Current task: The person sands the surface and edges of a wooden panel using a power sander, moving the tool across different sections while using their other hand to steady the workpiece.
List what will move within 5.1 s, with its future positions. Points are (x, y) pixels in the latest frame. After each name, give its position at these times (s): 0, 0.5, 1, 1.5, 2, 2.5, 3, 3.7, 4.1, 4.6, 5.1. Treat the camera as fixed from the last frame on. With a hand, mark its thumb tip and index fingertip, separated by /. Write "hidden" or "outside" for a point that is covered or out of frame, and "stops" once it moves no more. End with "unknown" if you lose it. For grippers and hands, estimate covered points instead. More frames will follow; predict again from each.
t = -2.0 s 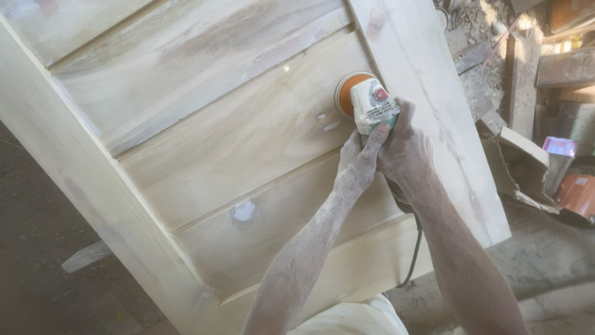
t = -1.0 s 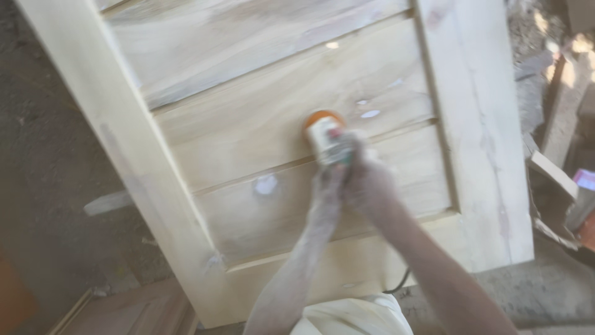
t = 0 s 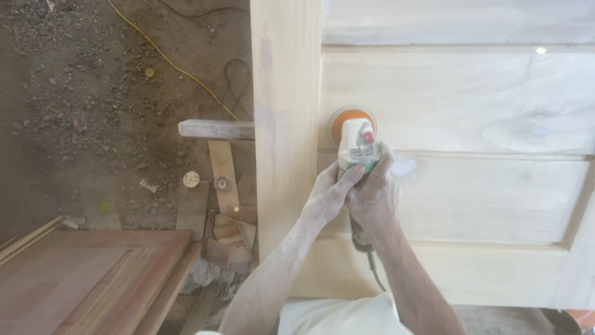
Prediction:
green corded power sander with orange disc: (359, 166) (343, 163) (352, 82) (351, 32) outside outside outside (351, 68) (438, 61) (405, 55) (586, 70)
left hand: (363, 167)/(362, 159) (345, 165)/(345, 159) (351, 73)/(351, 95) (354, 17)/(353, 44) outside outside outside (350, 63)/(348, 77) (301, 6)/outside (317, 19)/outside (326, 22)/outside
right hand: (343, 169)/(385, 143) (325, 166)/(367, 143) (332, 81)/(373, 55) (335, 29)/(377, 1) outside outside outside (340, 69)/(380, 45) (412, 60)/(463, 39) (387, 58)/(434, 24) (554, 64)/outside

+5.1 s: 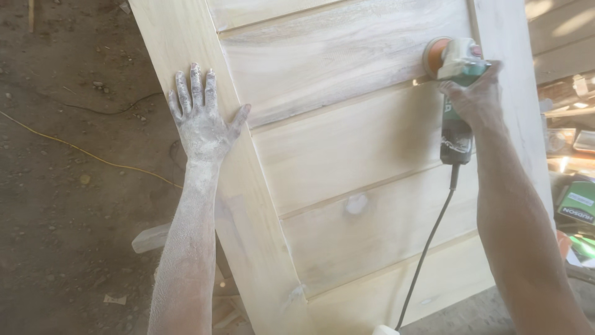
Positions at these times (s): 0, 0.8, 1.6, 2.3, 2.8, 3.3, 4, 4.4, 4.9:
green corded power sander with orange disc: (461, 86) (459, 79) (335, 99) (433, 74) (317, 107) (464, 73) (468, 69) (395, 71) (469, 79)
left hand: (248, 109)/(208, 74) (246, 106)/(205, 73) (232, 97)/(201, 73) stops
right hand: (438, 87)/(485, 62) (440, 85)/(480, 63) (335, 112)/(357, 79) (415, 78)/(456, 43) (317, 120)/(336, 83) (444, 81)/(478, 57) (449, 74)/(486, 52) (387, 83)/(414, 55) (452, 80)/(488, 59)

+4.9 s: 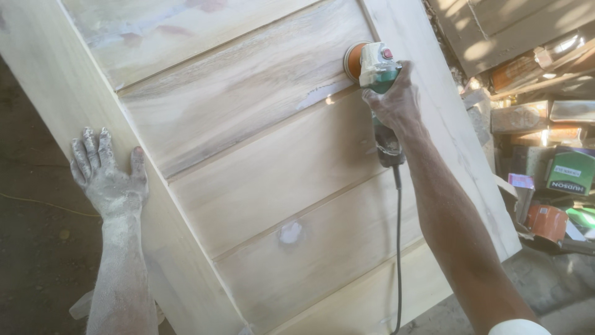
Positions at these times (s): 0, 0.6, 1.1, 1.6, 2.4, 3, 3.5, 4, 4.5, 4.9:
green corded power sander with orange disc: (382, 86) (249, 122) (294, 107) (354, 96) (298, 110) (306, 101) (242, 140) (375, 89) (277, 125) (256, 128)
right hand: (366, 90)/(396, 64) (250, 136)/(267, 96) (285, 122)/(306, 78) (339, 105)/(365, 73) (289, 122)/(313, 75) (294, 109)/(320, 69) (239, 152)/(247, 113) (358, 98)/(386, 66) (268, 136)/(291, 87) (256, 145)/(267, 94)

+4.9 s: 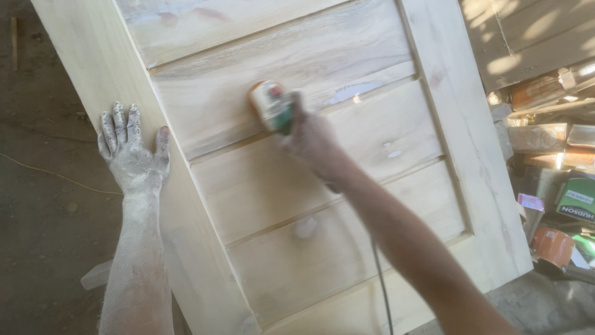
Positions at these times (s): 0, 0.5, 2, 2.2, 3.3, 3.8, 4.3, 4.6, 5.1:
green corded power sander with orange disc: (282, 121) (385, 93) (401, 67) (330, 76) (341, 82) (235, 97) (382, 50) (295, 69) (273, 73)
right hand: (279, 138)/(297, 87) (362, 97)/(398, 68) (381, 68)/(417, 38) (317, 83)/(342, 51) (324, 89)/(352, 57) (237, 113)/(243, 69) (359, 56)/(395, 19) (286, 81)/(311, 39) (258, 86)/(276, 49)

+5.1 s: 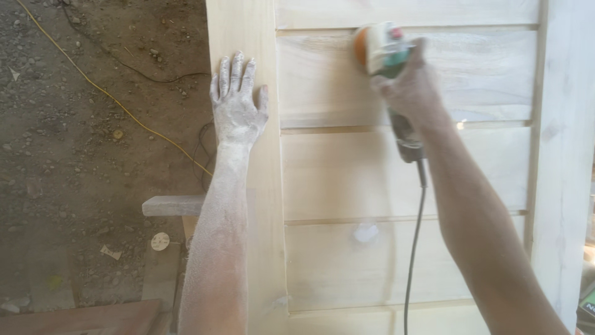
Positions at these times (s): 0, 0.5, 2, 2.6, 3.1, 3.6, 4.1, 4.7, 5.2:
green corded power sander with orange disc: (392, 71) (334, 56) (331, 76) (412, 76) (357, 78) (464, 76) (427, 79) (510, 85) (459, 76)
left hand: (262, 87)/(247, 61) (263, 87)/(249, 60) (264, 89)/(249, 61) (265, 87)/(250, 59) (276, 95)/(247, 62) stops
right hand: (372, 78)/(404, 49) (324, 69)/(355, 37) (323, 83)/(364, 36) (387, 78)/(440, 49) (347, 92)/(376, 61) (449, 81)/(495, 55) (413, 91)/(469, 56) (489, 87)/(537, 62) (442, 85)/(482, 58)

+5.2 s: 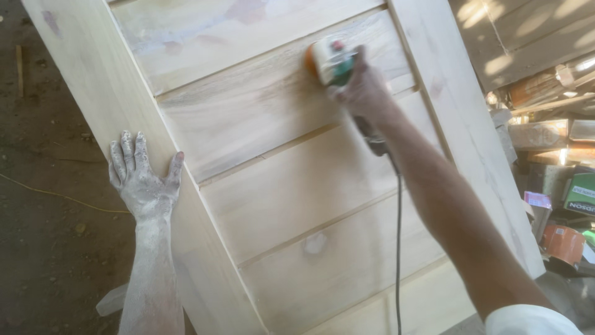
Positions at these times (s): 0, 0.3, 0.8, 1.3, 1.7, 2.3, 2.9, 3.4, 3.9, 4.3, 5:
green corded power sander with orange disc: (341, 77) (385, 60) (397, 50) (412, 87) (406, 77) (417, 102) (284, 135) (401, 80) (266, 134) (222, 173) (192, 129)
left hand: (182, 159)/(139, 141) (182, 158)/(140, 140) (183, 159)/(139, 142) (183, 158)/(140, 140) (183, 160)/(141, 141) (182, 158)/(138, 140) (182, 159)/(139, 140) (181, 159)/(139, 140) (175, 155)/(140, 136) (159, 157)/(139, 137) (161, 165)/(142, 141)
right hand: (330, 91)/(353, 55) (373, 70)/(402, 39) (379, 57)/(414, 27) (397, 92)/(428, 66) (391, 82)/(422, 56) (399, 105)/(431, 81) (285, 147)/(302, 110) (385, 85)/(416, 59) (255, 144)/(277, 112) (211, 185)/(232, 147) (187, 139)/(207, 107)

